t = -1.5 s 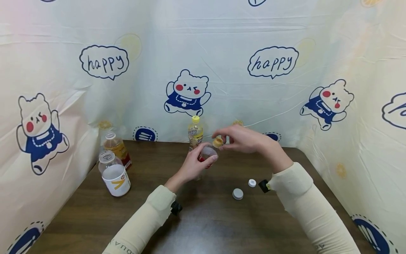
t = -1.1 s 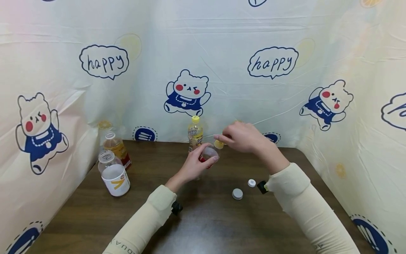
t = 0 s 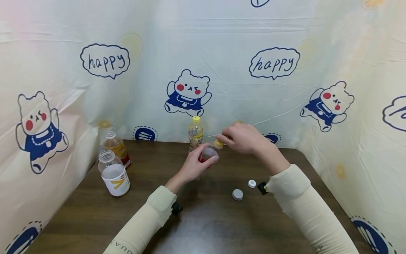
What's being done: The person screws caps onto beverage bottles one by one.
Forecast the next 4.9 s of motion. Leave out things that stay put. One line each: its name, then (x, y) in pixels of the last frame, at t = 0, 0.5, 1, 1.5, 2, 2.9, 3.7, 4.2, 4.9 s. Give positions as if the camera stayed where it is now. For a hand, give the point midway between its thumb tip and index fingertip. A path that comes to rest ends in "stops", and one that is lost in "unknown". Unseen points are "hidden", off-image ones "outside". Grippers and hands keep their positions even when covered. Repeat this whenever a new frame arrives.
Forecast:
clear bottle with red label: (206, 155) (206, 156) (207, 156) (206, 156) (205, 156) (198, 157) (174, 140) (172, 136) (172, 133)
orange-yellow bottle cap: (219, 143) (219, 143) (218, 143) (218, 144) (217, 143) (205, 140) (174, 118) (170, 114) (171, 111)
left hand: (210, 151) (209, 151) (210, 152) (209, 152) (209, 152) (198, 150) (169, 127) (165, 123) (164, 120)
right hand: (215, 143) (209, 143) (213, 146) (209, 141) (209, 146) (223, 154) (242, 177) (242, 183) (231, 191)

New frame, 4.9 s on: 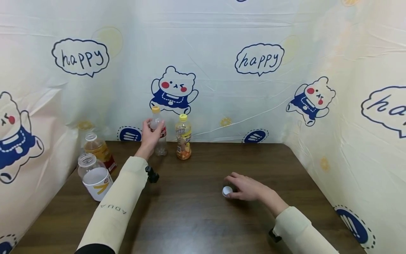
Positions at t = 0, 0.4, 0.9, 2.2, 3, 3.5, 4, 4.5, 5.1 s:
wide-mouth bottle with white label: (96, 179) (96, 179) (96, 179) (94, 179) (101, 179) (123, 171) (141, 168) (153, 166) (170, 164)
large white bottle cap: (227, 191) (227, 192) (227, 192) (226, 183) (224, 181) (222, 178) (219, 173) (216, 170) (212, 161)
left hand: (150, 119) (146, 120) (155, 135) (83, 158) (94, 165) (118, 157) (139, 155) (151, 153) (169, 152)
right hand: (220, 189) (216, 193) (218, 194) (218, 186) (216, 183) (214, 180) (209, 175) (207, 172) (204, 163)

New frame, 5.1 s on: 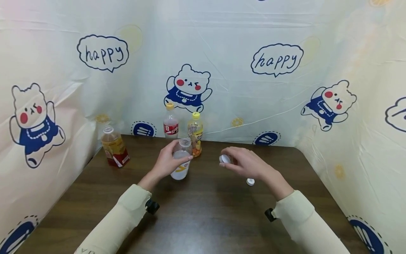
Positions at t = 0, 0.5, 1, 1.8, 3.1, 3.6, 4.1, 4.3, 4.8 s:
wide-mouth bottle with white label: (181, 160) (197, 162) (205, 163) (209, 163) stops
large white bottle cap: (225, 159) (216, 147) (214, 144) (219, 145) (220, 147) stops
left hand: (182, 148) (199, 151) (208, 154) (213, 155) stops
right hand: (215, 161) (205, 148) (204, 145) (209, 147) (210, 150) (213, 150) (212, 148) (211, 150) (215, 151)

